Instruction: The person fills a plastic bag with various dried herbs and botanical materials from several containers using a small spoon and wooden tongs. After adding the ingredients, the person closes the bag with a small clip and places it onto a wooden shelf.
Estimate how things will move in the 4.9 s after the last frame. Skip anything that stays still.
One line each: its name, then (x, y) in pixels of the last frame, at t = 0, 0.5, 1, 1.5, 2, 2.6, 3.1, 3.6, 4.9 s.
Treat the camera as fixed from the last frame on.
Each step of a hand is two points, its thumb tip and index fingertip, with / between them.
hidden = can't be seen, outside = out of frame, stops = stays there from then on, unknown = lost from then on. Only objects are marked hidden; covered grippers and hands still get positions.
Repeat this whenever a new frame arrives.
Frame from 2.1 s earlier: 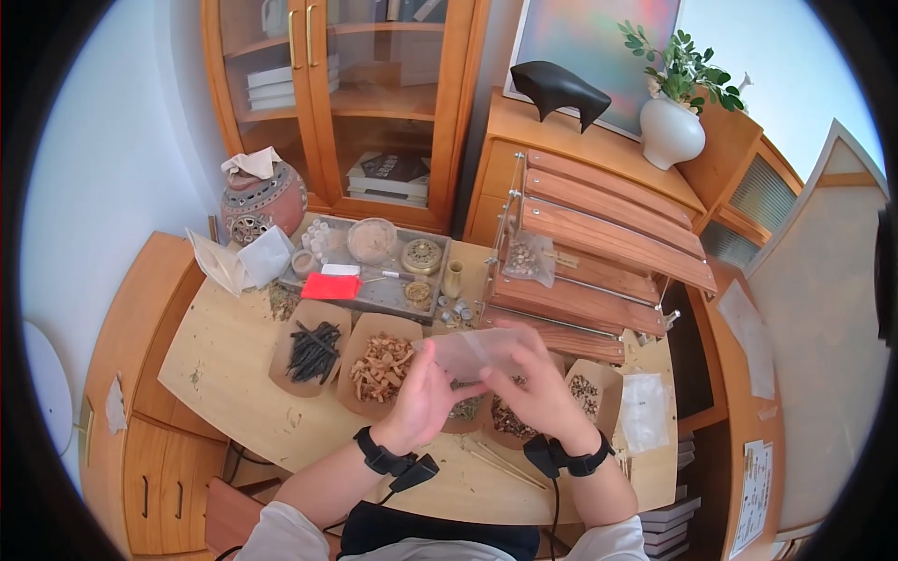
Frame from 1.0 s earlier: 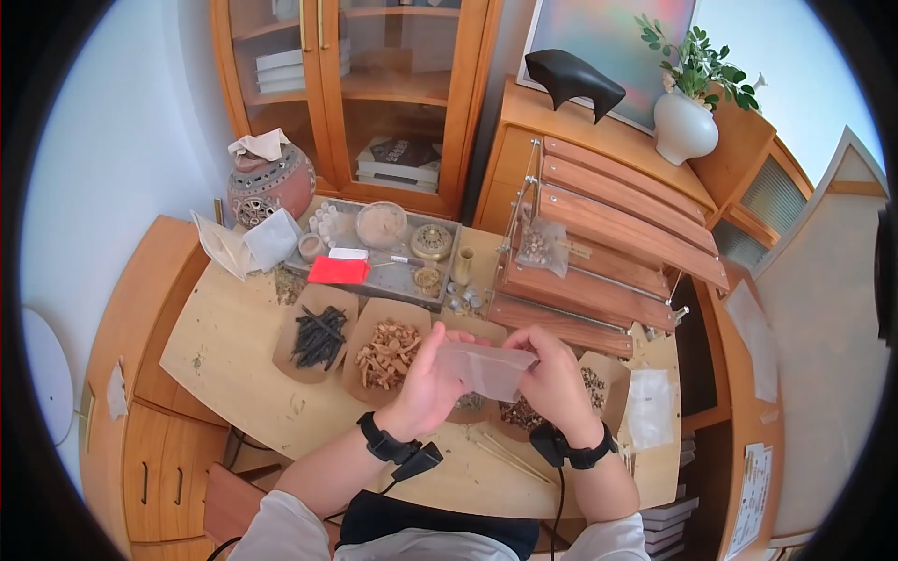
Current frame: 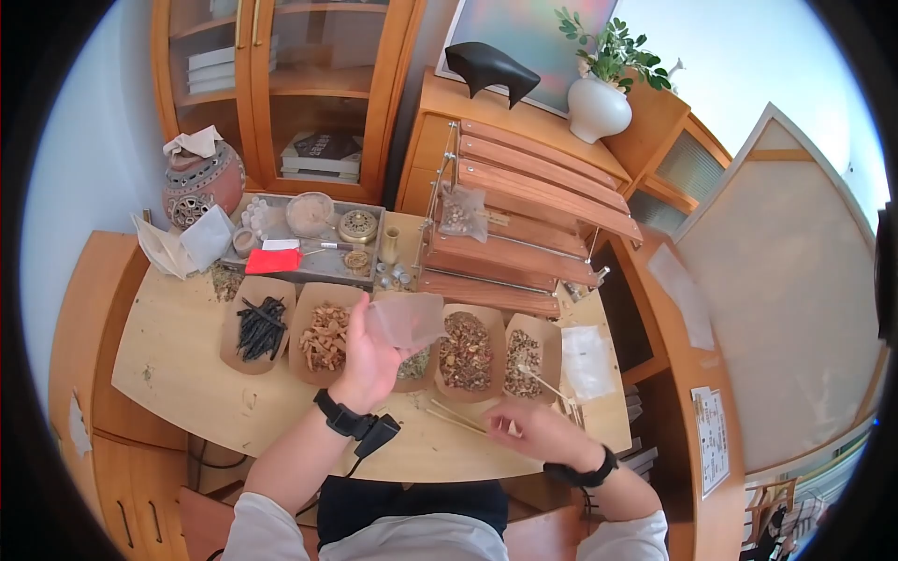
translucent empty sachet bag: (407, 320) (419, 328) (420, 327) (423, 328) (425, 326) (428, 328) (420, 322) (421, 321) (428, 314)
wooden tongs: (460, 419) (495, 424) (509, 363) (502, 354) (518, 346) (498, 338) (499, 363) (513, 347) (501, 352)
left hand: (366, 292)/(408, 297) (375, 296)/(415, 302) (376, 297)/(418, 301) (377, 297)/(420, 302) (379, 295)/(423, 302) (384, 295)/(430, 304) (374, 294)/(416, 299) (375, 294)/(417, 299) (382, 294)/(417, 297)
right hand: (494, 431)/(492, 415) (508, 439)/(512, 425) (520, 372)/(526, 373) (514, 362)/(520, 361) (535, 357)/(537, 353) (522, 355)/(524, 344) (517, 374)/(524, 370) (528, 356)/(531, 355) (515, 360)/(517, 357)

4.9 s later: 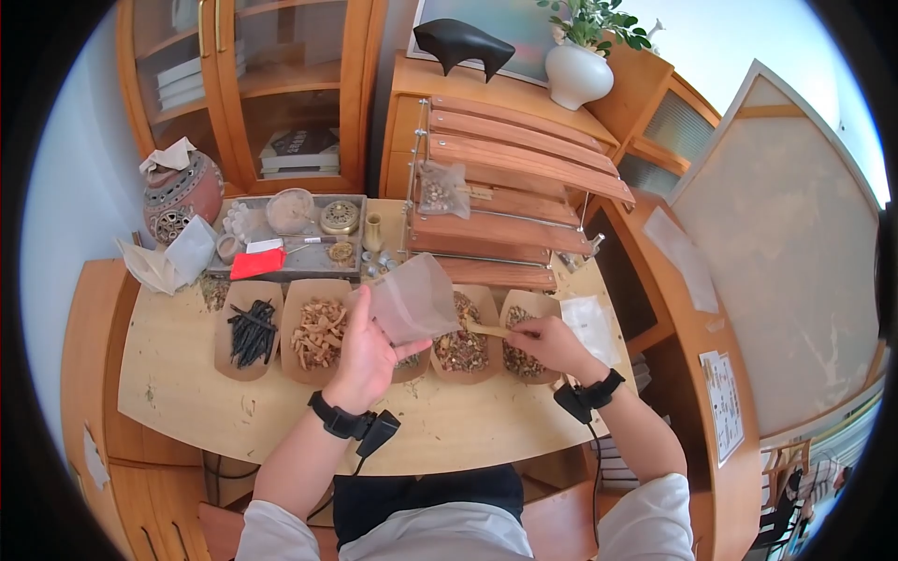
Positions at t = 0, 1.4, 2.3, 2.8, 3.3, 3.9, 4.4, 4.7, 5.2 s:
wooden tongs: (497, 331) (507, 350) (495, 334) (471, 344) (507, 320) (493, 328) (505, 322) (501, 303) (505, 309)
right hand: (512, 339)/(514, 336) (526, 356)/(533, 351) (512, 338)/(516, 338) (489, 353)/(492, 344) (522, 327)/(525, 326) (501, 337)/(508, 331) (523, 332)/(518, 337) (524, 317)/(518, 320) (529, 322)/(528, 320)

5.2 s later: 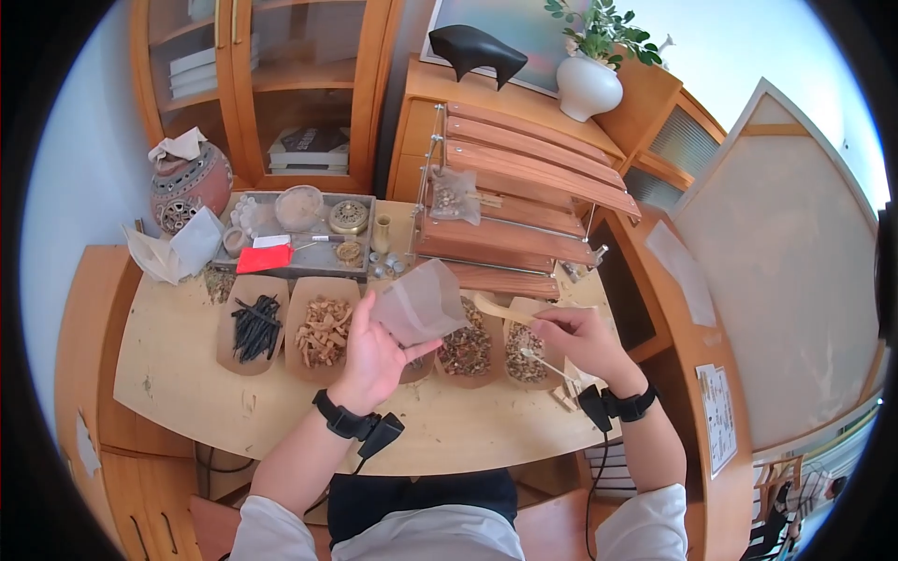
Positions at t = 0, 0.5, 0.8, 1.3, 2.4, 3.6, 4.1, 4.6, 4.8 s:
wooden tongs: (512, 316) (500, 341) (494, 343) (507, 327) (507, 318) (500, 336) (491, 328) (498, 333) (509, 329)
right hand: (536, 329)/(534, 327) (513, 344)/(519, 350) (506, 346)/(511, 348) (530, 336)/(523, 342) (522, 324)/(522, 324) (516, 336)/(523, 347) (509, 338)/(512, 332) (513, 340)/(521, 339) (524, 334)/(526, 335)

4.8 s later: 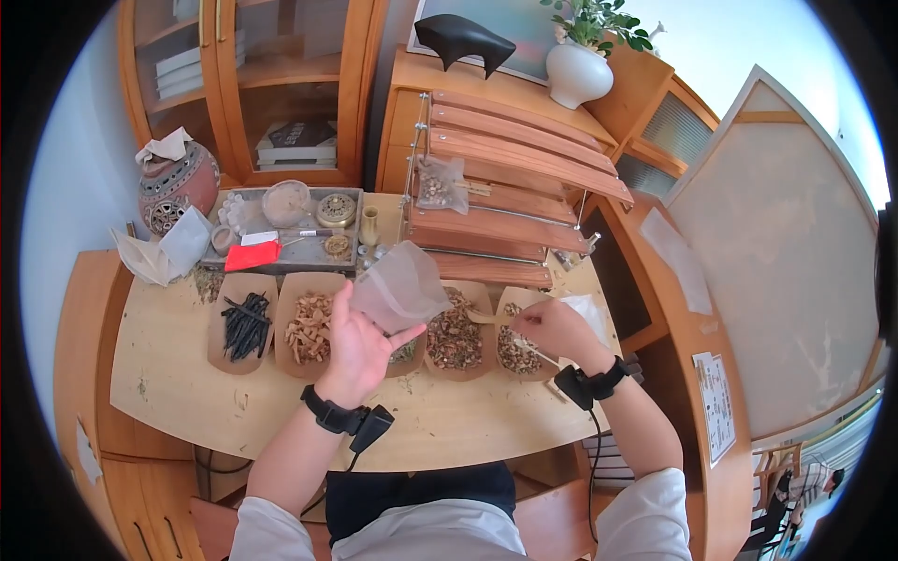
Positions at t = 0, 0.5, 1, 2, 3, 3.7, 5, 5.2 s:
translucent empty sachet bag: (399, 287) (400, 287) (404, 290) (405, 291) (406, 290) (417, 299) (404, 289) (404, 289)
wooden tongs: (501, 320) (479, 327) (497, 311) (504, 328) (484, 335) (479, 309) (481, 336) (479, 335)
right hand: (515, 325)/(519, 326) (492, 333)/(496, 330) (517, 323)/(517, 317) (519, 332)/(525, 335) (502, 341)/(499, 343) (503, 321)/(503, 313) (494, 345)/(499, 343) (494, 344)/(497, 341)

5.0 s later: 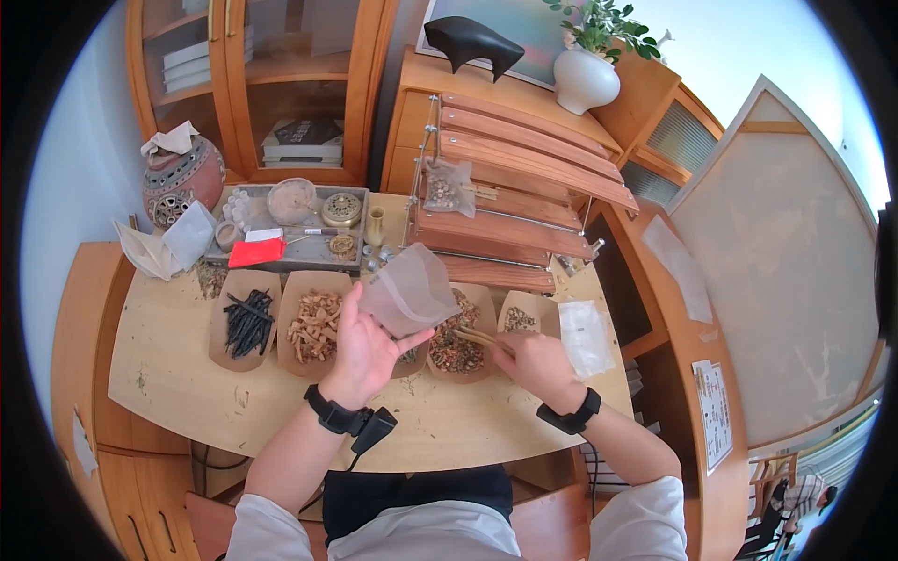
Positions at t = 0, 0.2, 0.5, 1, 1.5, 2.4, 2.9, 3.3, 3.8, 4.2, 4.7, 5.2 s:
translucent empty sachet bag: (410, 290) (409, 291) (408, 290) (410, 292) (415, 296) (393, 282) (395, 282) (396, 283) (397, 285) (398, 286) (412, 290) (408, 289)
wooden tongs: (484, 339) (482, 338) (483, 334) (509, 309) (483, 308) (477, 318) (491, 308) (493, 314) (486, 320) (489, 324) (501, 295) (508, 297)
left hand: (358, 280)/(398, 277) (358, 280)/(397, 276) (357, 281)/(396, 275) (359, 283)/(397, 278) (363, 283)/(405, 278) (340, 278)/(381, 270) stops
right hand: (497, 348)/(502, 347) (497, 347)/(500, 344) (502, 348)/(502, 340) (528, 330)/(530, 320) (511, 331)/(513, 313) (493, 321)/(493, 315) (515, 310)/(512, 306) (514, 315)/(516, 317) (500, 325)/(501, 329) (507, 329)/(502, 342) (528, 304)/(515, 320) (532, 313)/(528, 319)

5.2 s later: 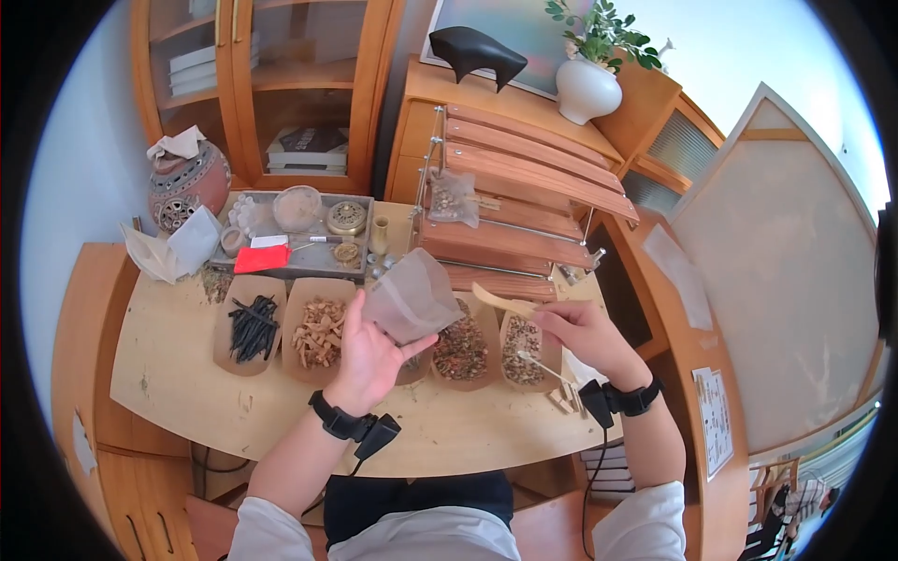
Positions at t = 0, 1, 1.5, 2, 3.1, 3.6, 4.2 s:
wooden tongs: (511, 306) (489, 337) (505, 309) (494, 306) (475, 327) (494, 326) (488, 335)
right hand: (534, 322)/(530, 327) (503, 342)/(498, 352) (531, 320)/(519, 331) (519, 324)/(518, 318) (492, 337)/(495, 331) (511, 327)/(513, 330) (504, 340)/(502, 341)

